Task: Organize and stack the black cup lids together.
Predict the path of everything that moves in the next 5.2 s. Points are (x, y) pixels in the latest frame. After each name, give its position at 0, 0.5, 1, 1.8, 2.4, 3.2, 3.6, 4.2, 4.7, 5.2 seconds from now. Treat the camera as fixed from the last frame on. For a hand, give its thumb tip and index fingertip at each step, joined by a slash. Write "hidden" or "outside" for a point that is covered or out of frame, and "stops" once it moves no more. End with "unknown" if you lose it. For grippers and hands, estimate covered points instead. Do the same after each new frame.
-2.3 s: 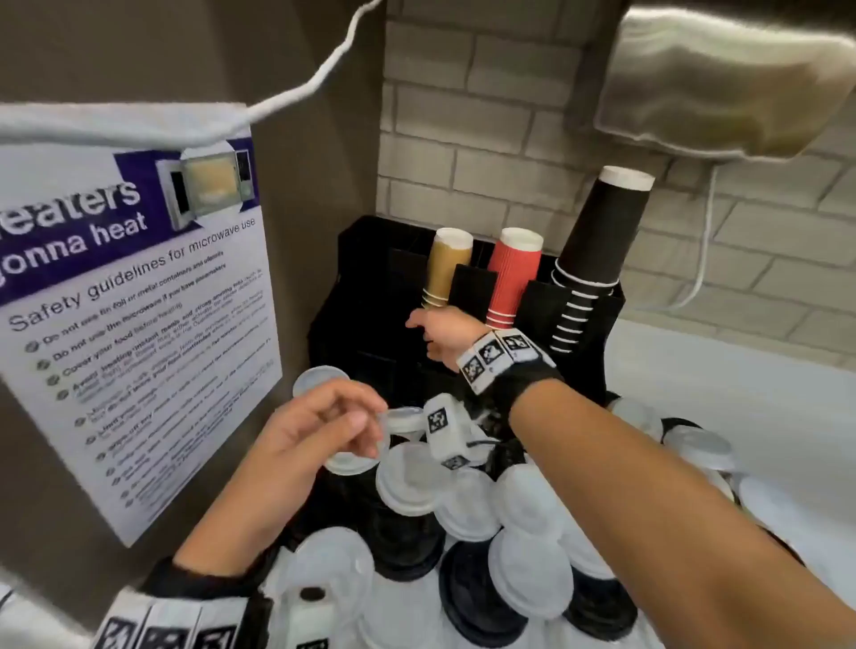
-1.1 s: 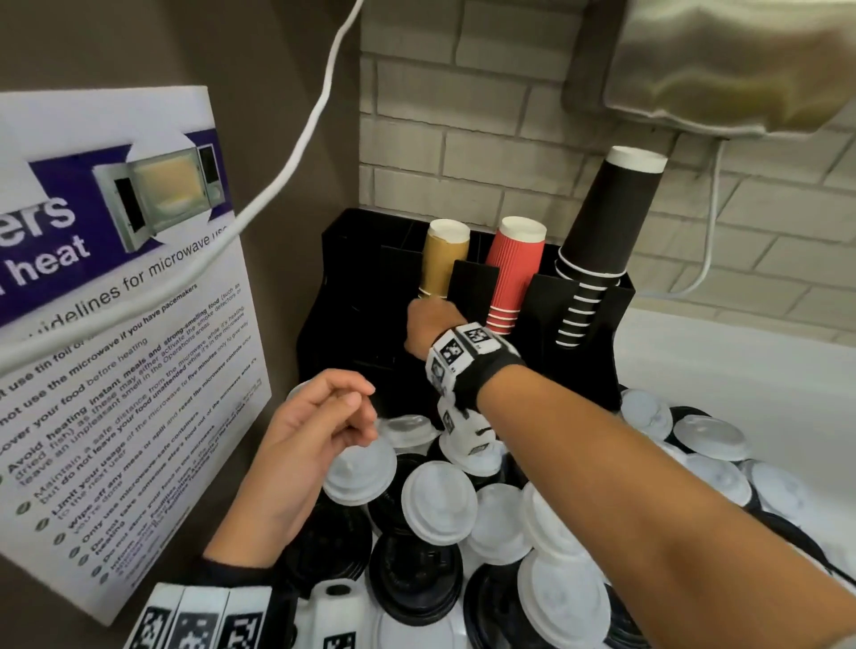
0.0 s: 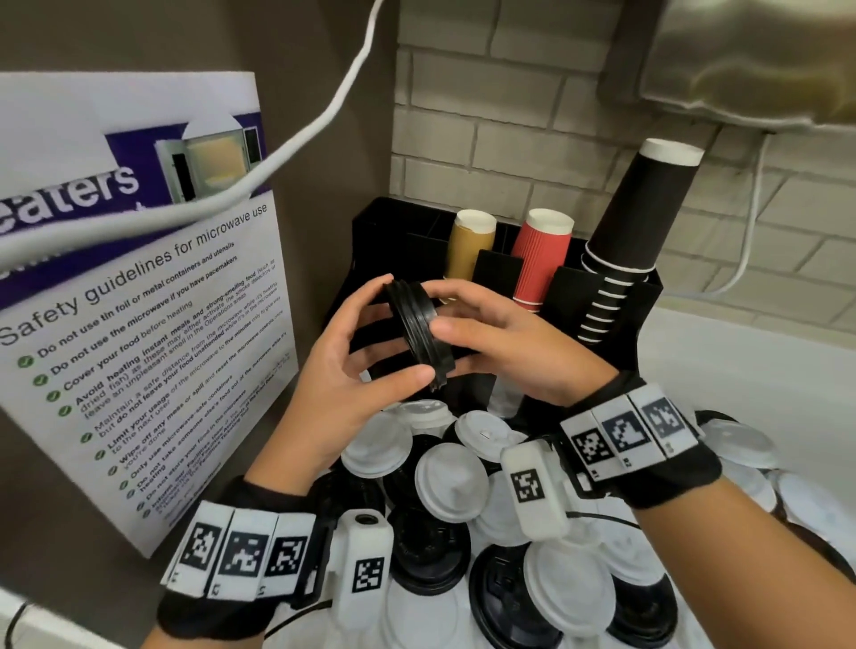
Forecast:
stack of black cup lids: (420, 335) (354, 307) (348, 286) (337, 283) (287, 273) (364, 377) (339, 378) (295, 374) (328, 372) (355, 377)
black cup lid: (345, 498) (345, 498) (345, 498) (345, 498) (345, 498) (345, 498) (345, 498) (330, 516) (397, 359) (373, 377)
black cup lid: hidden hidden hidden (249, 578) (314, 479) (384, 371) hidden hidden hidden hidden
left hand: (430, 373)/(395, 276) (373, 335)/(333, 257) (379, 320)/(335, 227) (373, 305)/(331, 219) (292, 292)/(287, 193) (349, 342)/(371, 316) (333, 347)/(342, 321) (288, 343)/(307, 299) (344, 348)/(344, 297) (354, 344)/(357, 305)
right hand: (427, 324)/(408, 293) (412, 370)/(401, 375) (340, 646)/outside (301, 534)/(277, 477) (272, 538)/(249, 473) (382, 404)/(370, 324) (366, 359)/(355, 328) (350, 539)/(290, 501) (397, 371)/(387, 310) (370, 408)/(363, 326)

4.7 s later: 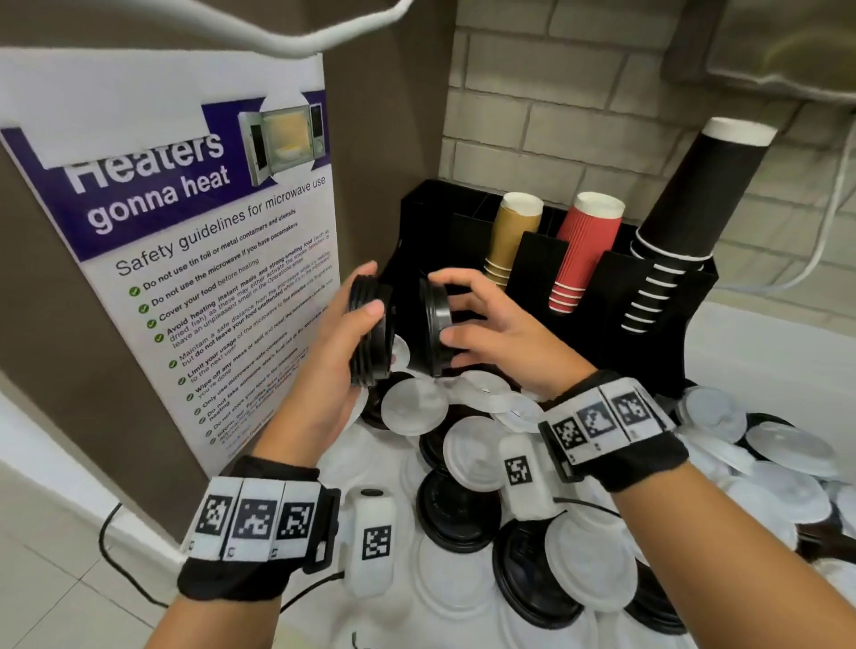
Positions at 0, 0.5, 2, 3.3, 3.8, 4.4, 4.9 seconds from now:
stack of black cup lids: (370, 331) (395, 338) (340, 327) (379, 352) (364, 335) (356, 340) (359, 331)
black cup lid: (435, 325) (413, 336) hidden hidden hidden hidden hidden
black cup lid: (383, 400) (383, 400) (383, 400) (383, 400) (383, 400) (385, 410) (410, 337)
left hand: (387, 308)/(389, 263) (396, 305)/(400, 274) (345, 307)/(345, 271) (393, 330)/(387, 296) (370, 313)/(368, 286) (361, 316)/(355, 287) (368, 313)/(360, 281)
right hand: (434, 337)/(428, 280) (407, 367)/(405, 292) (355, 397)/(346, 368) (399, 354)/(404, 289) (406, 432)/(392, 371) (380, 424)/(378, 370) (403, 365)/(398, 303)

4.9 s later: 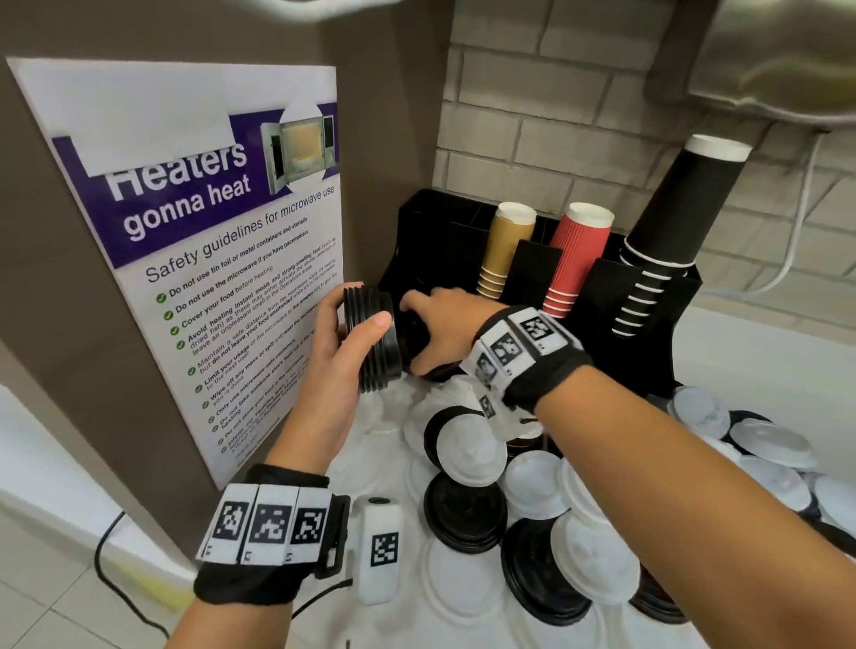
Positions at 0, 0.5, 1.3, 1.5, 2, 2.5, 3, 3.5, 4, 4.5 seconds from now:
stack of black cup lids: (370, 337) (426, 355) (400, 346) (394, 346) (374, 346) (379, 347) (425, 365) (429, 370) (398, 359) (420, 380)
black cup lid: (417, 343) (463, 346) hidden hidden hidden hidden hidden hidden hidden hidden
black cup lid: (443, 432) (443, 432) (443, 432) (443, 432) (443, 432) (462, 428) (475, 357) (464, 375) hidden hidden
black cup lid: (465, 510) (465, 510) (465, 510) (465, 510) (465, 510) (465, 510) (465, 510) (465, 510) (463, 516) (469, 392)
white cup lid: (471, 450) (471, 450) (471, 450) (469, 455) (409, 415) hidden hidden hidden hidden hidden
left hand: (383, 319)/(368, 288) (440, 333)/(434, 302) (408, 325)/(396, 300) (400, 325)/(388, 298) (379, 323)/(365, 299) (385, 325)/(371, 298) (437, 345)/(427, 314) (443, 352)/(427, 318) (407, 340)/(390, 309) (428, 364)/(421, 328)
right hand: (408, 371)/(400, 309) (468, 353)/(457, 295) (445, 420)/(448, 373) (479, 498)/(438, 425) (454, 451)/(406, 393) (469, 451)/(407, 380) (462, 363)/(449, 298) (449, 386)/(444, 310) (460, 547)/(438, 468) (470, 410)/(476, 347)

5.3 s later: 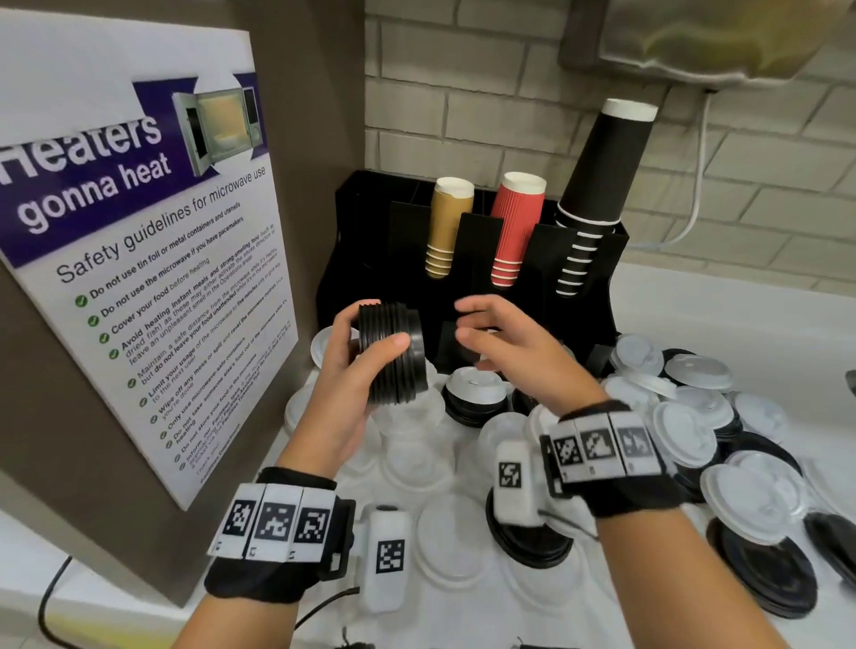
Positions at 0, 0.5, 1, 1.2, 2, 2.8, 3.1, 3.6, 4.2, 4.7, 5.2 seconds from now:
stack of black cup lids: (392, 352) (373, 351) (344, 334) (351, 335) (408, 330) (411, 349) (382, 344) (389, 357) (415, 358) (457, 377) (486, 385)
black cup lid: (475, 405) (475, 405) (475, 405) (461, 399) (454, 339) (442, 346) hidden hidden hidden hidden hidden
black cup lid: (528, 530) (528, 530) (528, 530) (528, 530) (528, 530) (528, 530) (528, 530) (531, 525) (477, 430) (511, 375) (520, 385)
white cup lid: (476, 385) (461, 384) (410, 375) (406, 374) hidden hidden hidden hidden hidden hidden hidden
left hand: (401, 340)/(387, 304) (383, 340)/(371, 304) (352, 319)/(338, 289) (359, 320)/(343, 287) (425, 319)/(399, 285) (428, 342)/(405, 303) (395, 336)/(370, 302) (402, 348)/(375, 312) (428, 350)/(401, 310) (471, 370)/(456, 329) (500, 380)/(484, 334)
right hand: (454, 333)/(449, 306) (445, 397)/(458, 353) (425, 394)/(428, 359) (456, 416)/(454, 369) (454, 367)/(452, 300) (447, 371)/(433, 290) (479, 474)/(465, 410) (504, 544)/(466, 454) (473, 474)/(460, 393) (523, 382)/(509, 319) (519, 412)/(516, 338)

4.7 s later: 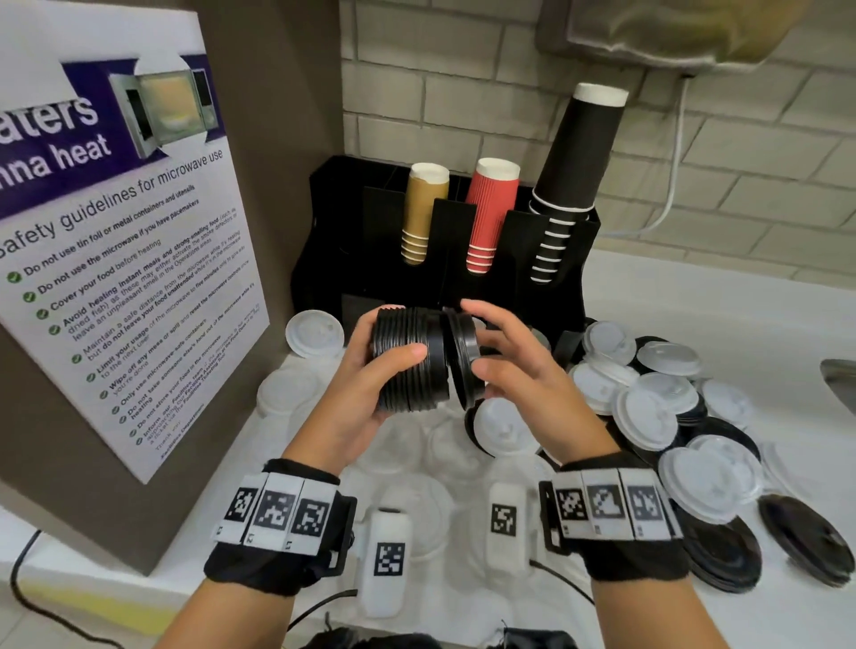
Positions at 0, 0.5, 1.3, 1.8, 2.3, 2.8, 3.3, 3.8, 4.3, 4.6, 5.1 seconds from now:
stack of black cup lids: (409, 359) (437, 366) (403, 356) (385, 345) (387, 351) (398, 349) (441, 364) (427, 356) (411, 353) (413, 347) (432, 347)
black cup lid: (479, 428) (479, 428) (479, 428) (479, 428) (498, 425) (469, 344) (466, 330) hidden hidden hidden hidden
black cup lid: hidden hidden hidden (514, 400) (514, 400) (514, 400) (514, 400) (514, 400) (511, 400) (500, 364) (487, 316)
white cup lid: (506, 426) (506, 426) (506, 426) (457, 374) (464, 378) (464, 378) (464, 378) (464, 378) (464, 378) hidden hidden
left hand: (421, 351)/(413, 312) (446, 361)/(439, 317) (373, 327)/(411, 323) (351, 317)/(393, 312) (353, 323)/(390, 322) (379, 337)/(403, 323) (410, 335)/(425, 316) (408, 333)/(421, 320) (392, 331)/(401, 314) (403, 350)/(398, 309) (441, 366)/(426, 300)
right hand: (471, 363)/(462, 302) (468, 393)/(466, 320) (461, 394)/(465, 353) (467, 397)/(453, 338) (527, 449)/(471, 394) (468, 382)/(466, 316) (461, 364)/(438, 301) (476, 324)/(474, 317) (495, 409)/(486, 352) (493, 382)/(482, 324) (482, 329)/(487, 274)

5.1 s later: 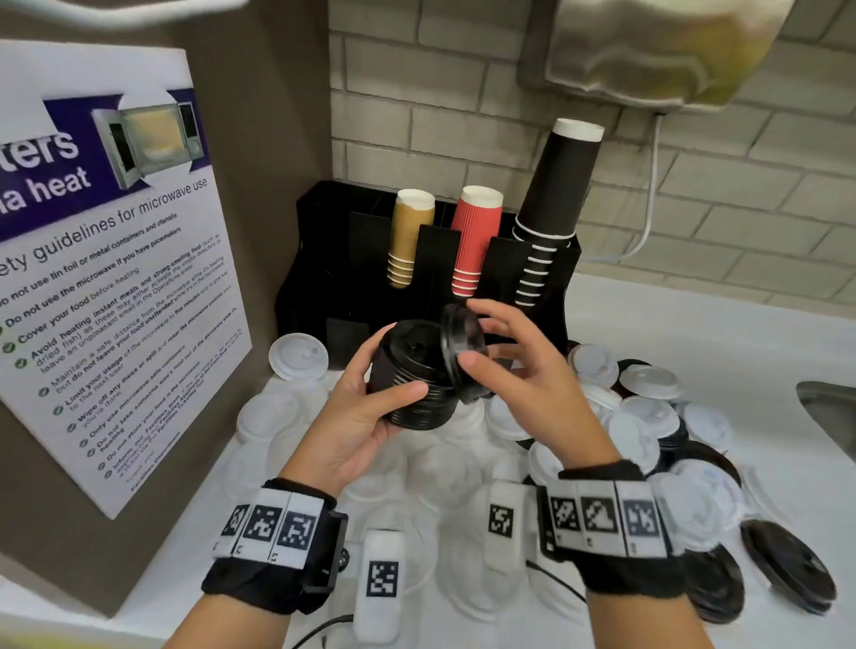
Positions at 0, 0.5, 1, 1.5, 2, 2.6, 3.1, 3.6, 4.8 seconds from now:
stack of black cup lids: (415, 375) (432, 400) (412, 380) (406, 374) (415, 376) (438, 387) (459, 408) (453, 411) (426, 386)
black cup lid: (463, 352) (446, 376) hidden hidden hidden hidden hidden hidden hidden
black cup lid: (567, 523) (567, 523) (567, 523) (567, 523) (567, 523) (545, 414) (481, 386) (471, 392) hidden
black cup lid: hidden hidden hidden hidden hidden hidden (557, 445) (557, 445) (525, 421)
white cup lid: (529, 418) (529, 418) (529, 418) (568, 479) (570, 418) hidden hidden hidden hidden
left hand: (423, 394)/(409, 327) (438, 421)/(430, 349) (395, 374)/(396, 338) (391, 367)/(387, 333) (402, 373)/(397, 335) (438, 401)/(422, 342) (459, 430)/(449, 358) (458, 440)/(441, 361) (420, 411)/(409, 346)
right hand: (463, 357)/(468, 303) (443, 386)/(438, 343) (476, 435)/(467, 397) (492, 472)/(487, 394) (521, 459)/(531, 380) (521, 438)/(523, 367) (472, 391)/(458, 333) (461, 412)/(446, 346) (508, 441)/(503, 396)

